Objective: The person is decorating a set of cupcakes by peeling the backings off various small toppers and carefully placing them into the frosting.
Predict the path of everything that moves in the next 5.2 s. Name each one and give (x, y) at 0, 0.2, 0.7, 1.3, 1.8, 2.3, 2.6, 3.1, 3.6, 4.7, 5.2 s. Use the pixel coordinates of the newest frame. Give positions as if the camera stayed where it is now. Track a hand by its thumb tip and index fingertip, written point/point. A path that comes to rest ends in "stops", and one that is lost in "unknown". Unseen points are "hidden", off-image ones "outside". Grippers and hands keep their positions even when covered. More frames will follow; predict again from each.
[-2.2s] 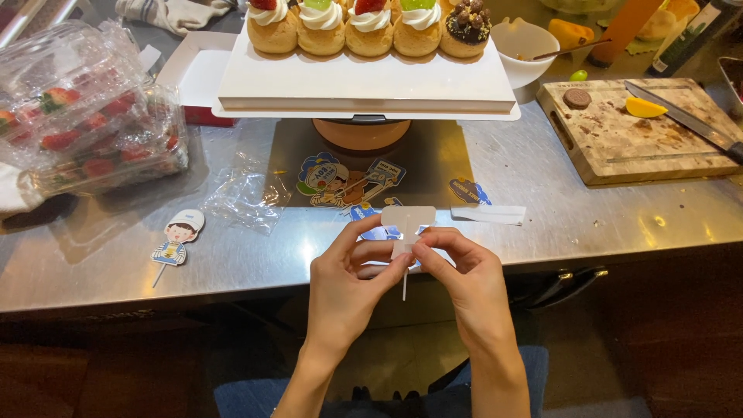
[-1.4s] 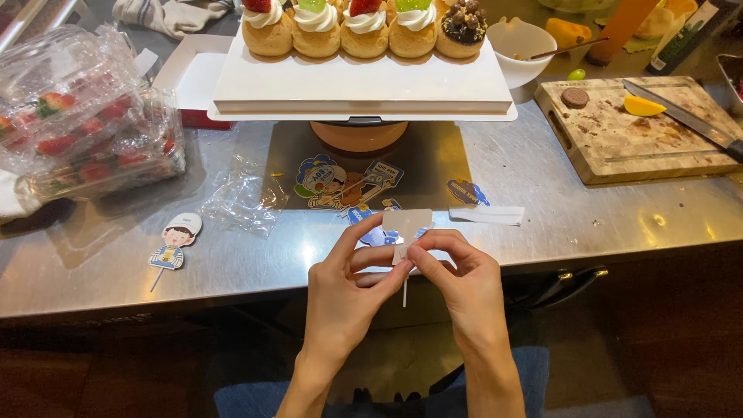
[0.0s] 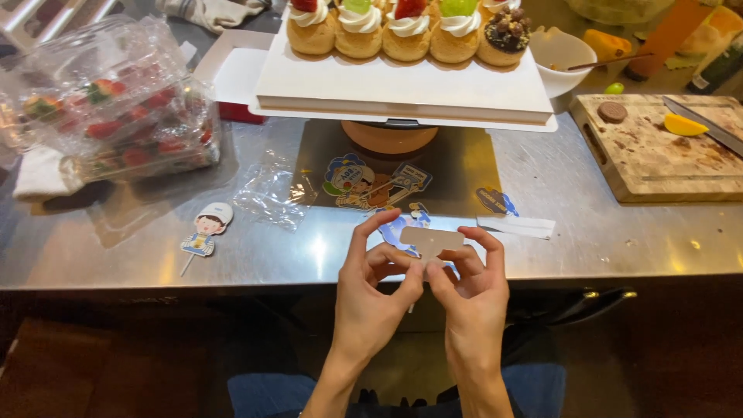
blue HAPPINESS signpost topper: (427, 251) (428, 253) (306, 241) (169, 228) stops
white adhesive backing strip: (517, 226) (517, 226) (517, 226) (517, 226) (507, 226) (514, 248) (509, 292) (486, 316) (478, 313) (514, 234) (514, 234)
small white adhesive square: hidden hidden hidden hidden hidden hidden hidden hidden hidden (416, 306) (449, 275)
left hand: (421, 264)/(400, 212) (419, 269)/(400, 219) (201, 261)/(194, 252) (191, 231)/(193, 230) (481, 290)/(472, 263) (500, 278)/(509, 251) (492, 310)/(505, 286) (470, 342)/(480, 328) (462, 327)/(468, 332) (402, 301)/(380, 273) (424, 253)/(417, 235)
right hand: (428, 265)/(462, 233) (432, 269)/(469, 238) (415, 243)/(415, 215) (502, 233)/(493, 220) (519, 233)/(533, 215) (504, 265)/(508, 262) (489, 309)/(496, 316) (463, 350)/(476, 348) (455, 341)/(466, 341) (429, 304)/(419, 303) (455, 246)/(472, 223)

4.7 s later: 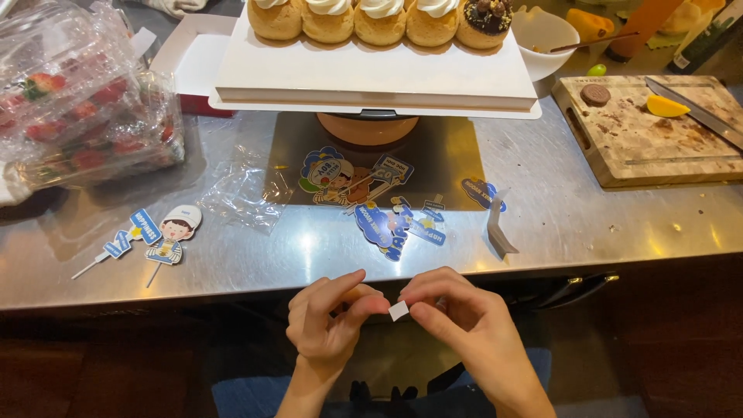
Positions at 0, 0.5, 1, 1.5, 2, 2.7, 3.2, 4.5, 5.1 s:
blue HAPPY lettering topper: (398, 236) (398, 236) (398, 236) (398, 236) (381, 243) (352, 250) (391, 250) (399, 261) (396, 264)
small white adhesive square: (398, 310) (432, 275) (463, 244) (491, 215) (435, 207) (432, 226) (436, 224) hidden hidden
white topper stick: hidden hidden hidden (450, 261) (406, 242) (409, 287) (411, 301) hidden hidden
left hand: (383, 306)/(359, 278) (406, 251)/(398, 232) (339, 195)/(340, 194) (423, 285)/(408, 246) (367, 258)/(371, 246) (364, 249)/(365, 242) (399, 267)/(393, 244) (405, 276)/(397, 259) (399, 278)/(388, 267)
right hand: (412, 307)/(401, 306) (437, 242)/(454, 217) (408, 250)/(430, 214) (451, 257)/(493, 228) (412, 257)/(446, 213) (405, 281)/(434, 235) (402, 277)/(438, 232) (406, 269)/(409, 268) (397, 267)/(395, 244)

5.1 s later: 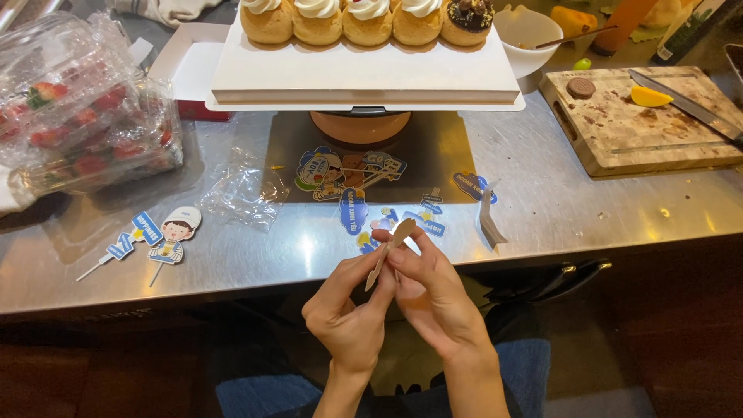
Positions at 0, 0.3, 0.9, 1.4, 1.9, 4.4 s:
blue HAPPY lettering topper: (390, 250) (382, 248) (367, 266) (63, 238) hidden hidden
white topper stick: hidden (395, 275) (373, 300) hidden hidden hidden
left hand: (393, 263)/(382, 251) (379, 261)/(378, 246) (358, 266)/(362, 270) (60, 244)/(62, 232) (94, 232)/(107, 236) unknown
right hand: (392, 252)/(390, 232) (388, 252)/(388, 242) (369, 265)/(372, 268) (436, 230)/(424, 229) (451, 195)/(439, 192) unknown

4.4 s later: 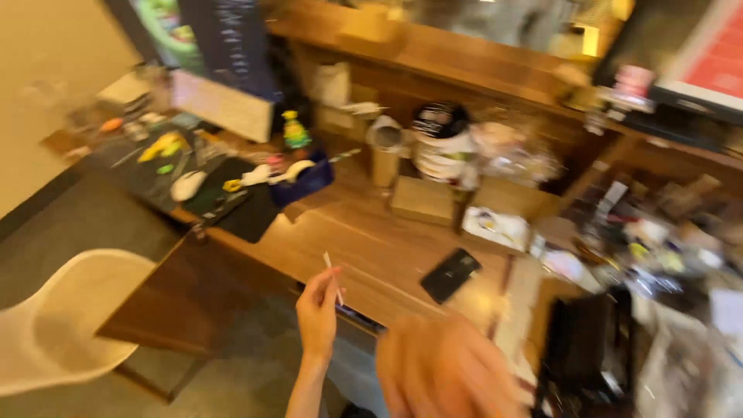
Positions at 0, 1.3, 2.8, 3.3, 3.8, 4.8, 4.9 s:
thin white plastic stick: (333, 279) (164, 125) (150, 122) (170, 144) (224, 269) outside outside
pink-handled scissors: hidden (263, 138) (188, 158) (242, 171) hidden hidden hidden
left hand: (331, 283)/(336, 273) (163, 127)/(173, 121) (138, 137)/(166, 114) (180, 161)/(188, 147) unknown

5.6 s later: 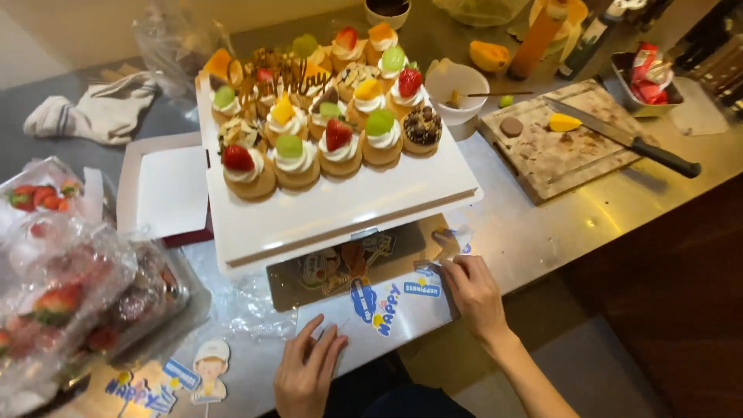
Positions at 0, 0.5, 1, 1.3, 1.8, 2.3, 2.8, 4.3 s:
white adhesive backing strip: (447, 244) outside outside outside (452, 400) (441, 237) stops
small white adhesive tab: hidden hidden hidden hidden outside (426, 400) (446, 366) hidden
left hand: (338, 340)/(328, 327) outside outside outside outside (425, 406)/(413, 387) (447, 367)/(416, 338) (395, 346)/(378, 312)
right hand: (445, 269)/(447, 260) (492, 413)/(482, 411) outside outside (472, 408)/(465, 404) (488, 259)/(481, 250) (460, 313)/(453, 309) (441, 235)/(436, 234)

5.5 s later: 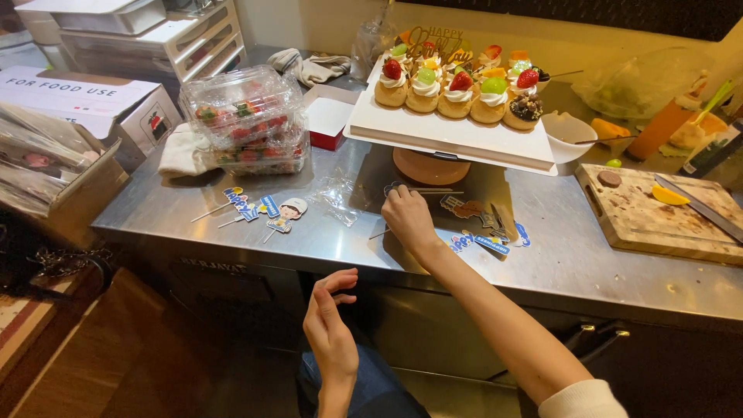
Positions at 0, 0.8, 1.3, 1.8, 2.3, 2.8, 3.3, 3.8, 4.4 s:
thin white plastic stick: hidden (433, 312) (452, 342) (432, 330) (414, 319) (416, 327) (418, 335) (420, 344) (426, 345)
small white adhesive tab: hidden hidden outside (298, 377) (346, 366) (387, 356) (422, 348) (457, 278) (455, 273)
oval HELLO BOY topper: hidden (388, 282) (426, 342) (410, 341) (408, 296) (414, 304) (388, 310) (423, 313) (427, 314)
left hand: (317, 288)/(356, 279) (345, 319)/(387, 286) outside/(423, 351) (296, 378)/(406, 373) (351, 320)/(405, 307) (380, 337)/(414, 318) (415, 345)/(396, 322) (432, 334)/(398, 298) (432, 330)/(415, 315)
right hand: (401, 208)/(396, 211) (447, 302)/(446, 271) (453, 349)/(445, 331) (438, 351)/(431, 351) (421, 329)/(437, 285) (431, 323)/(425, 303) (432, 342)/(433, 349) (439, 316)/(457, 281) (433, 316)/(457, 277)

